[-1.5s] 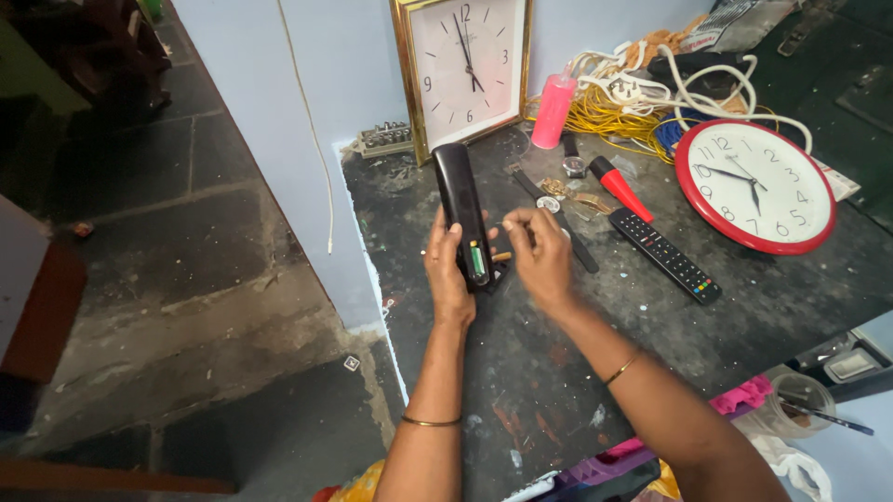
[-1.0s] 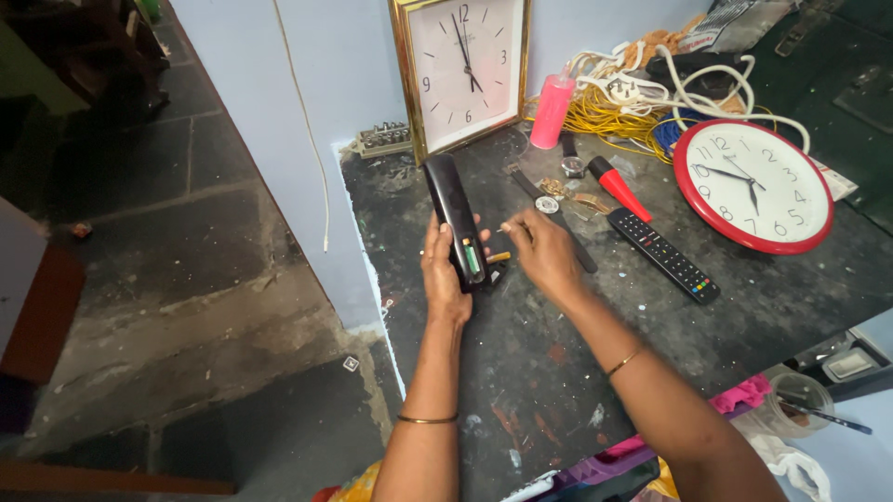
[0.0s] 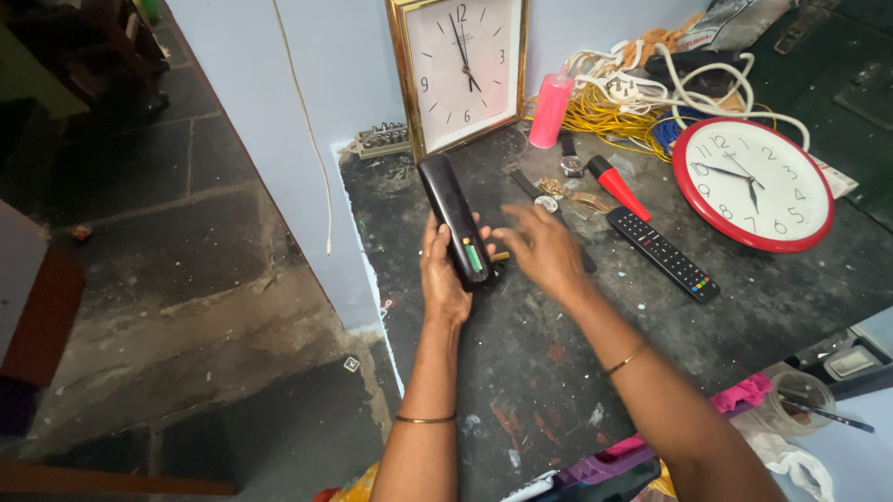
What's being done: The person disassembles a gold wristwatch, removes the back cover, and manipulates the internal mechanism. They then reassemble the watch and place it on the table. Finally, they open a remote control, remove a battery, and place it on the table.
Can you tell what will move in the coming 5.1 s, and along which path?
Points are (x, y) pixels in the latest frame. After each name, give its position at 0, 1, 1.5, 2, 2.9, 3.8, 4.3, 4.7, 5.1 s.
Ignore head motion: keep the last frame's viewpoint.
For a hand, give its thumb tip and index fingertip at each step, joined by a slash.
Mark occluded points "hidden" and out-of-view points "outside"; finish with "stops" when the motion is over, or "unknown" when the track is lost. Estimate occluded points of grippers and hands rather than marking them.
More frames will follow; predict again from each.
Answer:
black remote control with open battery compartment: (456, 222) (439, 225) (440, 226) (435, 227) (429, 227) (431, 222) stops
left hand: (442, 228)/(442, 203) (429, 230)/(425, 206) (431, 231)/(425, 206) (427, 233)/(423, 210) (424, 232)/(418, 208) (424, 229)/(440, 216) stops
right hand: (500, 235)/(508, 212) (474, 294)/(453, 240) (474, 294)/(454, 241) (471, 294)/(454, 239) (467, 291)/(448, 244) (469, 287)/(447, 235) (468, 286)/(447, 240) (467, 285)/(447, 240) (463, 282)/(454, 238)

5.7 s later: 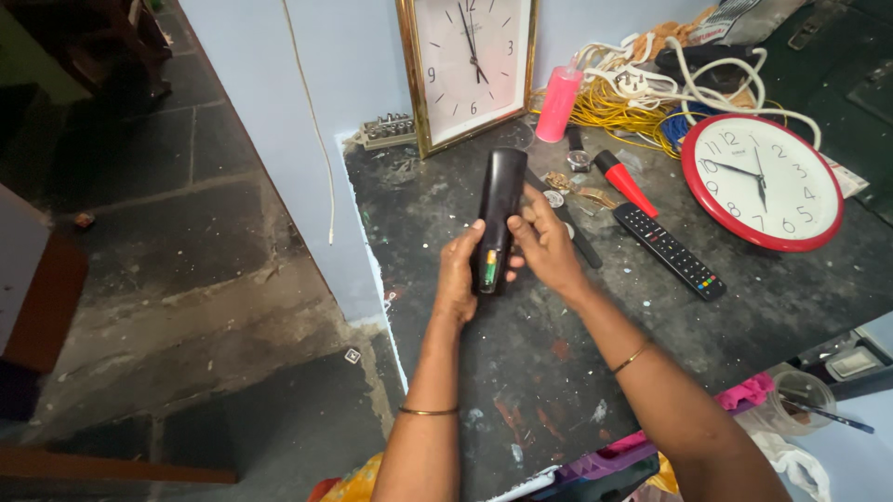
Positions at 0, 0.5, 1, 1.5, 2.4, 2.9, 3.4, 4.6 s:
black remote control with open battery compartment: (498, 219) (516, 216) (518, 220) (519, 220) (529, 225) stops
left hand: (478, 221)/(505, 229) (500, 241)/(514, 232) (493, 245)/(506, 234) (491, 242)/(507, 238) (520, 243)/(530, 241) (515, 236)/(529, 241) (509, 233)/(528, 239) (520, 252)/(514, 214)
right hand: (511, 219)/(515, 183) (527, 207)/(528, 188) (530, 204)/(537, 188) (535, 202)/(541, 190) (552, 191)/(545, 178) (551, 190)/(548, 175) (549, 191)/(548, 177) (550, 195)/(549, 188)

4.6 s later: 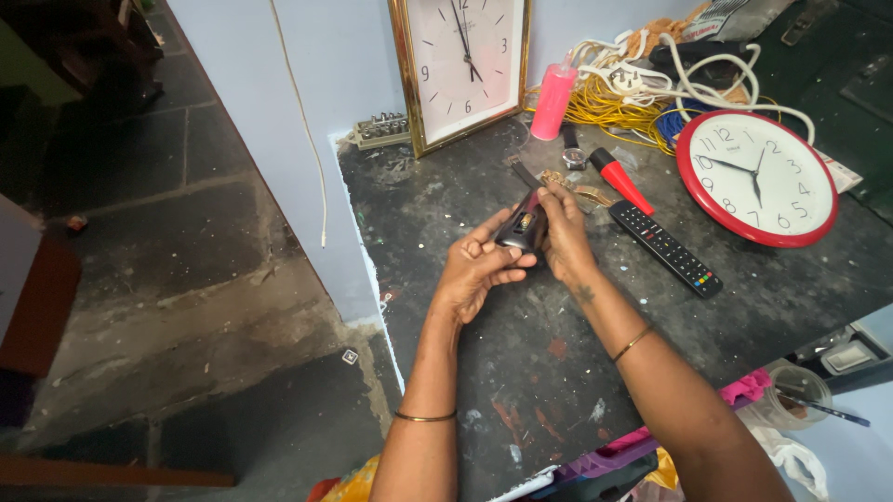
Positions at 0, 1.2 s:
left hand: (515, 250)/(509, 212) (452, 222)/(461, 215)
right hand: (544, 192)/(544, 185) (506, 241)/(548, 193)

